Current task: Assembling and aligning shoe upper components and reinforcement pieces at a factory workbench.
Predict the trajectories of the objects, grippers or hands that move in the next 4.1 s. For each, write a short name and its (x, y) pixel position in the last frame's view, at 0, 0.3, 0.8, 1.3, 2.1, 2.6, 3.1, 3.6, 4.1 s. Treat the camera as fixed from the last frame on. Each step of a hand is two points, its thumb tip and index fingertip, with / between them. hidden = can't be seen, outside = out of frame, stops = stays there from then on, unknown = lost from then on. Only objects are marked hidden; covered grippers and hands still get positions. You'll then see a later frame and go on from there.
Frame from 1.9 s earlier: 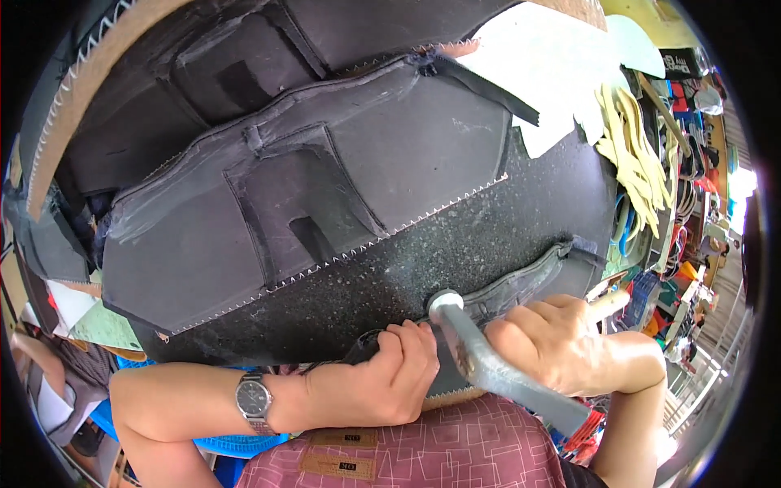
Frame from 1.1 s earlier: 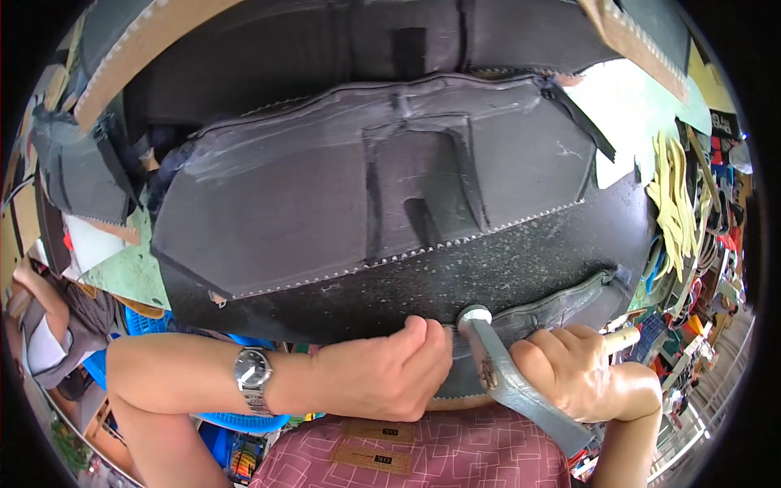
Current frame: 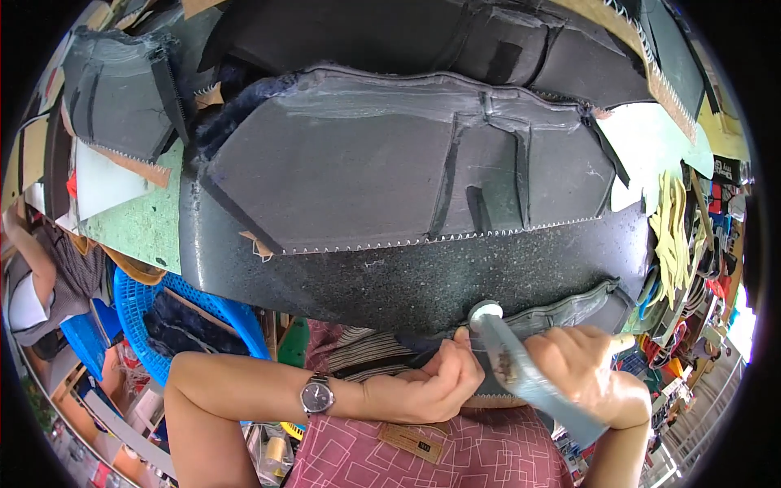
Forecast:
metal hammer with wooden handle: (527, 376) (532, 378) (637, 337) (647, 298) stops
black shoe upper with navy fur lining: (486, 356) (475, 362) (532, 328) (521, 320) (521, 320) (521, 320) (539, 326) (474, 345) (493, 346)
pale yellow foam strip: hidden hidden hidden hidden (695, 231) (694, 292) (676, 334) (513, 318) (512, 305)
left hand: (440, 344)/(461, 332) (444, 348)/(443, 346) (449, 338)/(467, 302) (484, 317)/(525, 276) (648, 243)/(662, 217) (648, 238)/(657, 227) (519, 372)/(540, 349) (412, 356)/(437, 334) (439, 371)/(463, 341)
right hand: (525, 373)/(532, 353) (528, 369)/(538, 356) (613, 333)/(633, 318) (669, 281)/(678, 272) (678, 237)/(675, 233) (692, 300)/(692, 291) (660, 331)/(657, 325) (520, 317)/(515, 316) (515, 309)/(514, 304)

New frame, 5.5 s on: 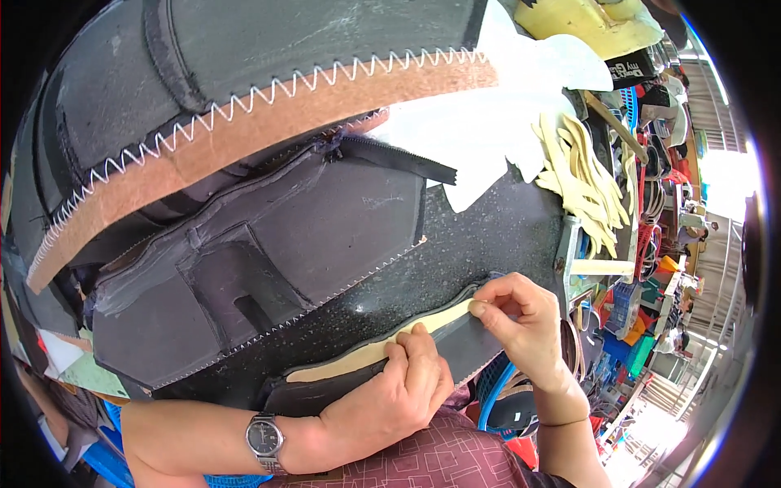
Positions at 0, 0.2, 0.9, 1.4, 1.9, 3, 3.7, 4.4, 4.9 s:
black shoe upper with navy fur lining: (454, 348) (387, 370) (372, 340) (353, 343) (353, 343) (348, 325) (359, 323) (338, 338) (363, 304)
pale yellow foam strip: (381, 349) (386, 347) (379, 340) (379, 340) (379, 340) (379, 340) (379, 340) (408, 369) (381, 353)
white heel reinforcement piece: hidden hidden hidden hidden (594, 43) (382, 361) (372, 362) (374, 394) (431, 371)
left hand: (414, 408)/(427, 350) (432, 404)/(450, 341) (398, 392)/(419, 360) (422, 12)/outside (535, 296)/(539, 163) (314, 373)/(345, 338) (401, 469)/(421, 450) (410, 440)/(407, 426) (419, 428)/(408, 383)
right hand: (475, 307)/(479, 297) (471, 300)/(479, 284) (498, 145)/(504, 130) outside (630, 59)/(603, 20) (411, 348)/(419, 325) (420, 369)/(414, 352) (472, 402)/(455, 395) (436, 380)/(445, 347)

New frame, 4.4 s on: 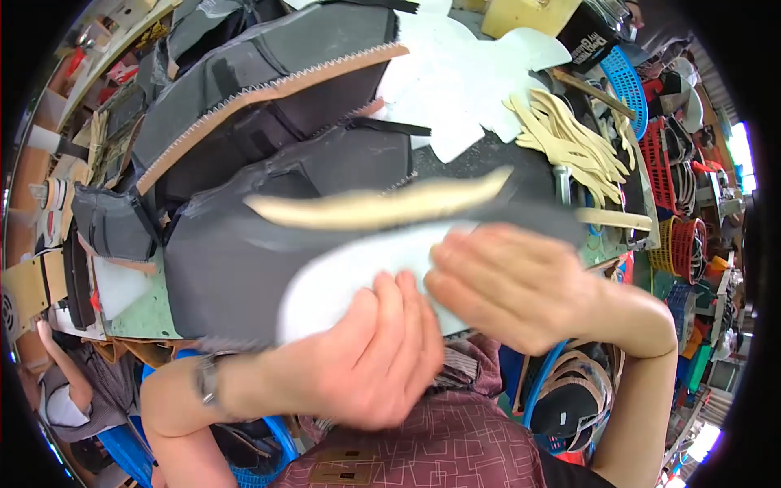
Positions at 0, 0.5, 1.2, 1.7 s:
black shoe upper with navy fur lining: (360, 262) (391, 263) (412, 329) (410, 334)
pale yellow foam strip: (381, 206) (394, 274) hidden hidden
white heel reinforcement piece: (372, 271) (448, 314) hidden hidden
left hand: (406, 330)/(401, 308) (438, 380)/(425, 322) (424, 362)/(430, 318) (366, 352)/(395, 330)
right hand: (471, 305)/(445, 281) (443, 301)/(447, 266) (441, 336)/(426, 280) (436, 335)/(408, 303)

